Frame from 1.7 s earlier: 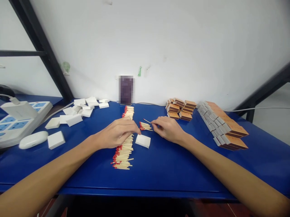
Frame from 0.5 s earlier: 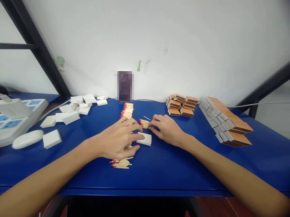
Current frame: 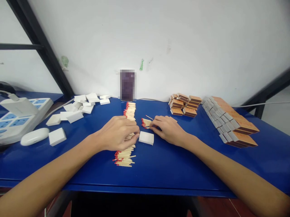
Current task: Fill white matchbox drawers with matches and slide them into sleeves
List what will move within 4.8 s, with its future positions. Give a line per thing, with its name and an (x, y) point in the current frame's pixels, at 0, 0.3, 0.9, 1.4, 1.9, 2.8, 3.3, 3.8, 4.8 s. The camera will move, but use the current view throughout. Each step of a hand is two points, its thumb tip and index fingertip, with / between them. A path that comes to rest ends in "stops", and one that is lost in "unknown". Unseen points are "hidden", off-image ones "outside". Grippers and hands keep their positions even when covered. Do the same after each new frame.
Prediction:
left hand: (138, 135)/(134, 137) (140, 145)/(143, 138) (139, 147)/(141, 140) (139, 147)/(141, 142) (139, 147)/(141, 142) (140, 147)/(141, 142) (139, 148)/(141, 144) (140, 149)/(140, 145) (140, 151)/(140, 145)

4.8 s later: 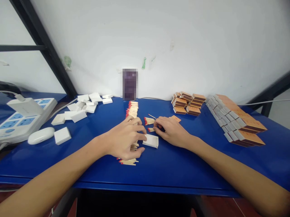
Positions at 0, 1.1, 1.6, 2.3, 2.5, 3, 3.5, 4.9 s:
right hand: (155, 128)/(157, 130) (154, 128)/(154, 131) (156, 129)/(157, 131) (155, 124)/(154, 126) (154, 123)/(154, 125) (152, 124)/(152, 126) (153, 124)/(150, 126) (154, 123)/(150, 123)

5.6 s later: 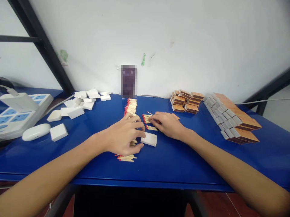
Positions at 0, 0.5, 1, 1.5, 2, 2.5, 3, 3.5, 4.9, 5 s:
small bunch of red-tipped matches: (148, 122) (149, 122) (149, 123) (149, 124) (151, 127) stops
right hand: (151, 120)/(149, 121) (152, 121)/(150, 123) (151, 122)/(149, 123) (153, 123)/(153, 126) (153, 122)/(151, 124) (152, 120)/(147, 120) (152, 120)/(150, 123) (151, 119)/(148, 119) (151, 121)/(151, 124) (152, 122)/(152, 125)

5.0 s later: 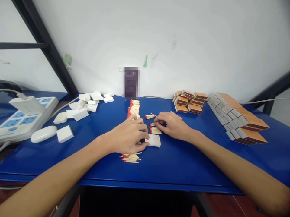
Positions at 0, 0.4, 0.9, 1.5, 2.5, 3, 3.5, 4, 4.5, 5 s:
right hand: (155, 123)/(155, 126) (156, 119)/(150, 118) (157, 119)/(149, 119) (156, 120)/(149, 119) (154, 119)/(149, 120) (154, 120)/(148, 119) (154, 120)/(148, 119) (154, 120)/(150, 119) (157, 120)/(152, 123) (160, 130)/(152, 120)

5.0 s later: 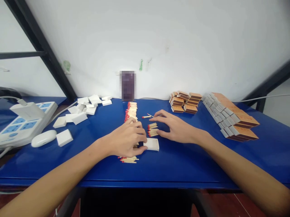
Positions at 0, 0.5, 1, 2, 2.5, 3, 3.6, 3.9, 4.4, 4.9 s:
small bunch of red-tipped matches: (153, 130) (153, 130) (153, 130) (154, 130) (153, 129) (153, 137) (150, 140) stops
left hand: (147, 148)/(143, 145) (147, 147)/(143, 144) (148, 147)/(144, 144) (147, 146)/(143, 144) (147, 146)/(142, 143) (147, 145)/(142, 142) (147, 145)/(145, 141) (147, 144)/(144, 143) (146, 144)/(148, 140) (147, 144)/(152, 142)
right hand: (157, 131)/(149, 121) (155, 135)/(149, 129) (153, 131)/(148, 131) (153, 131)/(149, 133) (153, 130)/(149, 131) (154, 140)/(149, 138) (152, 143)/(150, 142) (155, 141)/(156, 140) (157, 144)/(157, 145) (154, 141)/(157, 142)

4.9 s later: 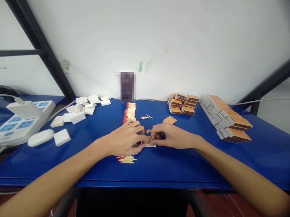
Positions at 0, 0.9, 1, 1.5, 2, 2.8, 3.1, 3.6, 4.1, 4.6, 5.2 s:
couple of red-tipped matches: (149, 131) (152, 132) (152, 133) (148, 139) hidden hidden hidden hidden hidden hidden hidden
left hand: (145, 144)/(150, 142) (147, 146)/(145, 142) (147, 146)/(144, 142) (147, 144)/(141, 140) (146, 144)/(146, 142) (147, 145)/(143, 144) (146, 145)/(143, 144) (146, 146)/(147, 142) (143, 141)/(146, 138) (136, 124)/(132, 128) (121, 109)/(109, 114)
right hand: (152, 142)/(155, 142) (156, 133)/(158, 135) (157, 134)/(159, 135) (153, 141)/(156, 141) (151, 139)/(156, 138) (151, 138)/(151, 141) (154, 140)/(151, 140) (153, 139)/(150, 141) (152, 139)/(151, 142) (154, 123)/(152, 122) (149, 114)/(149, 117)

